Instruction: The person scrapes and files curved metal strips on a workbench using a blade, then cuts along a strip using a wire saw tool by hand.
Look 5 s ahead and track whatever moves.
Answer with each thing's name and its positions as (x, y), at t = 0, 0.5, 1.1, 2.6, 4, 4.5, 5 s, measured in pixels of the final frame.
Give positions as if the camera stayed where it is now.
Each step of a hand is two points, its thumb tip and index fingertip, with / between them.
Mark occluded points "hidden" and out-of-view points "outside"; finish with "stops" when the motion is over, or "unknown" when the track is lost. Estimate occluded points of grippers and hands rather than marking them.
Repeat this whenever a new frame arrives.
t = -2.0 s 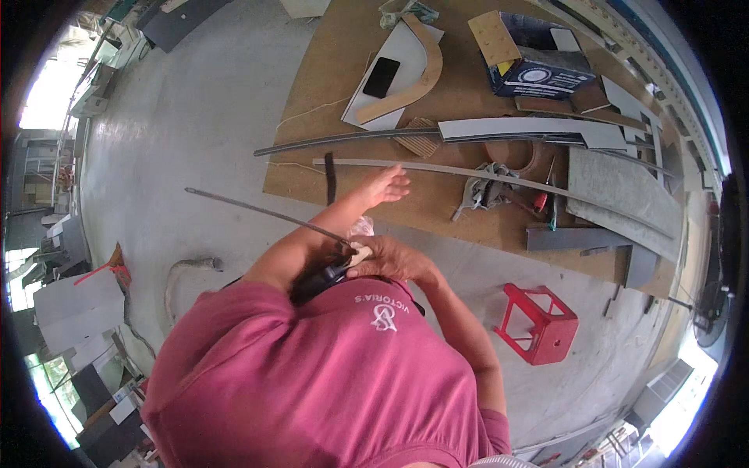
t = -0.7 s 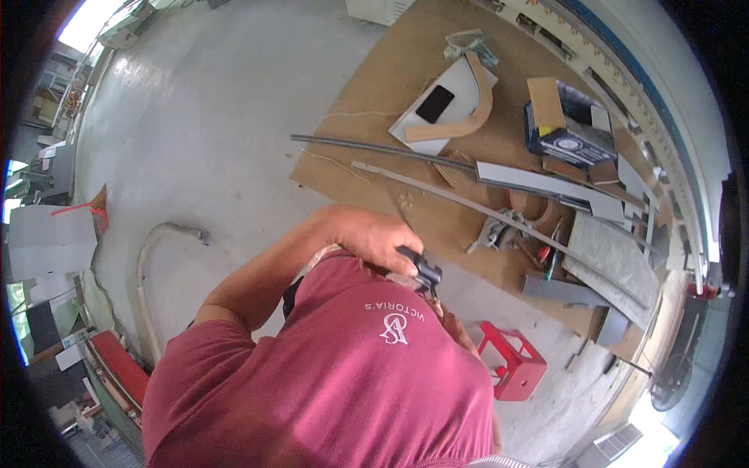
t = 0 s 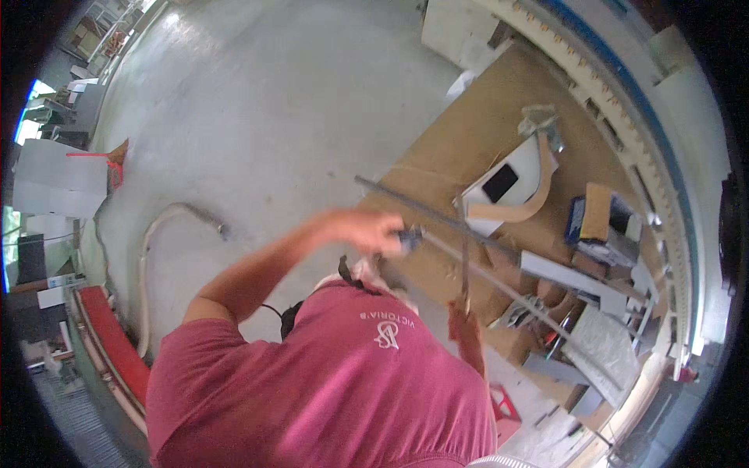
long thin blade with wooden handle: (465, 268) (400, 253) (356, 183) (424, 186) (408, 374) (490, 357) (508, 321)
small black handheld device: (405, 239) (329, 135) (384, 72) hidden hidden hidden hidden
left hand: (402, 248)/(399, 244) (330, 128)/(326, 133) (384, 66)/(382, 71) (376, 115)/(375, 118) (461, 282)/(473, 265) (518, 301)/(524, 290) (521, 297)/(517, 295)
right hand: (447, 307)/(444, 311) (388, 280)/(392, 283) (324, 201)/(327, 208) (373, 168)/(374, 173) (364, 393)/(370, 392) (480, 367)/(483, 366) (486, 348)/(488, 347)

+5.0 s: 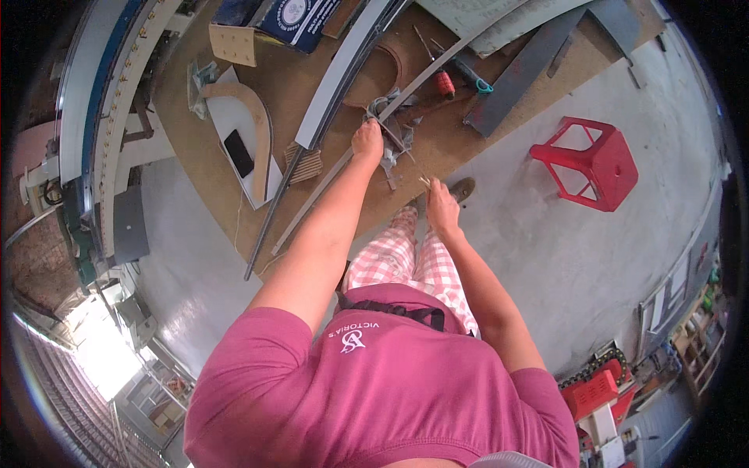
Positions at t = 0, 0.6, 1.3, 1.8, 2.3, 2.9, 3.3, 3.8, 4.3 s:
long thin blade with wooden handle: (405, 150) (405, 151) (407, 152) (397, 141) (393, 136) (396, 140) stops
right hand: (431, 192)/(436, 185) (435, 191)/(441, 192) (433, 189)/(438, 190) (431, 186)/(436, 185) (431, 184)/(437, 184) (433, 181)/(439, 182) (441, 182)/(444, 181) stops

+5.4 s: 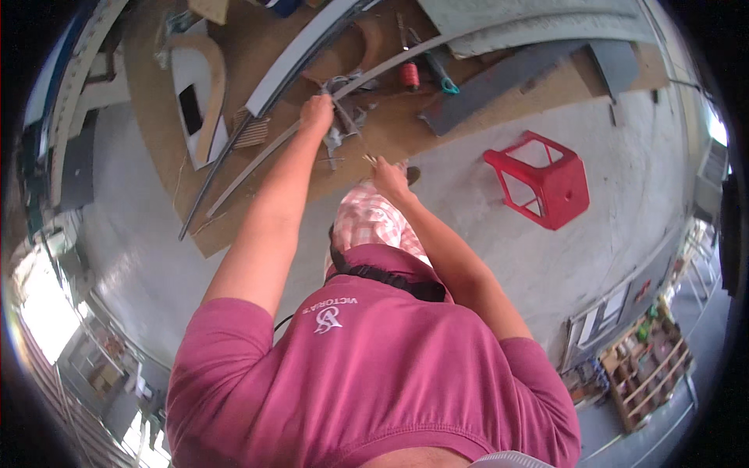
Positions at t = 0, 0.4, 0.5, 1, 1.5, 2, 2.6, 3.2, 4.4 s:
long thin blade with wooden handle: (348, 122) (343, 114) (346, 123) (333, 118) (322, 138) (327, 137) (350, 132) (344, 126) (366, 111)
red plastic stool: (541, 179) (541, 179) (541, 179) (541, 179) (545, 177) (526, 192) (387, 224) (403, 175) hidden
long narrow light gray strip: (357, 83) (354, 83) (354, 84) (355, 71) (355, 71) (355, 71) (355, 71) (355, 71) (355, 64)
left hand: (329, 104)/(326, 105) (326, 103)/(324, 105) (325, 105)/(322, 104) (363, 161)/(359, 164) (346, 161)/(348, 161) (353, 154)/(354, 153) (380, 151)/(385, 151) (381, 148)/(386, 146) (332, 105)/(322, 99)
right hand: (375, 170)/(381, 168) (374, 173)/(378, 170) (373, 174)/(378, 171) (369, 180)/(377, 164) (551, 196)/(556, 202) (531, 226)/(528, 232) (419, 261)/(417, 263) (507, 195)/(505, 195) (383, 149)/(384, 124)

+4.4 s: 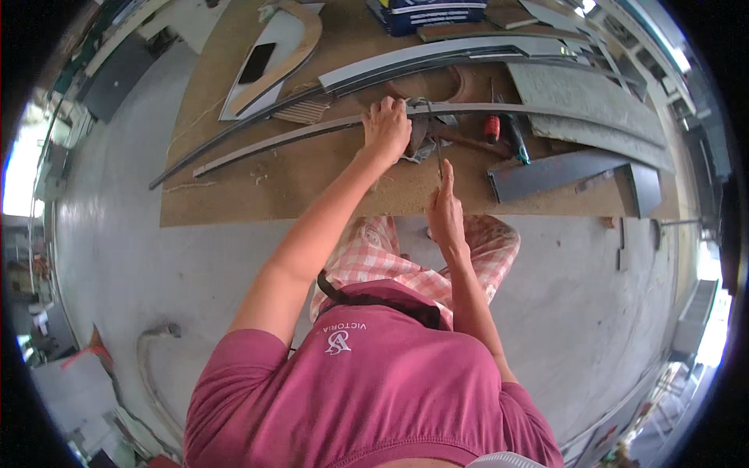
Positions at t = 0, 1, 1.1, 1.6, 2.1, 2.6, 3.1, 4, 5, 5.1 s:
long thin blade with wooden handle: (438, 143) (424, 154) (423, 152) (424, 158) (420, 150) (421, 154) (418, 144) (414, 120) (417, 130) (418, 143)
right hand: (436, 195)/(450, 165) (422, 205)/(434, 178) (422, 206)/(435, 179) (422, 209)/(434, 182) (419, 209)/(431, 181) (421, 207)/(433, 180) (422, 208)/(432, 179) (420, 200)/(432, 168) (419, 204)/(431, 174) (418, 207)/(430, 178)

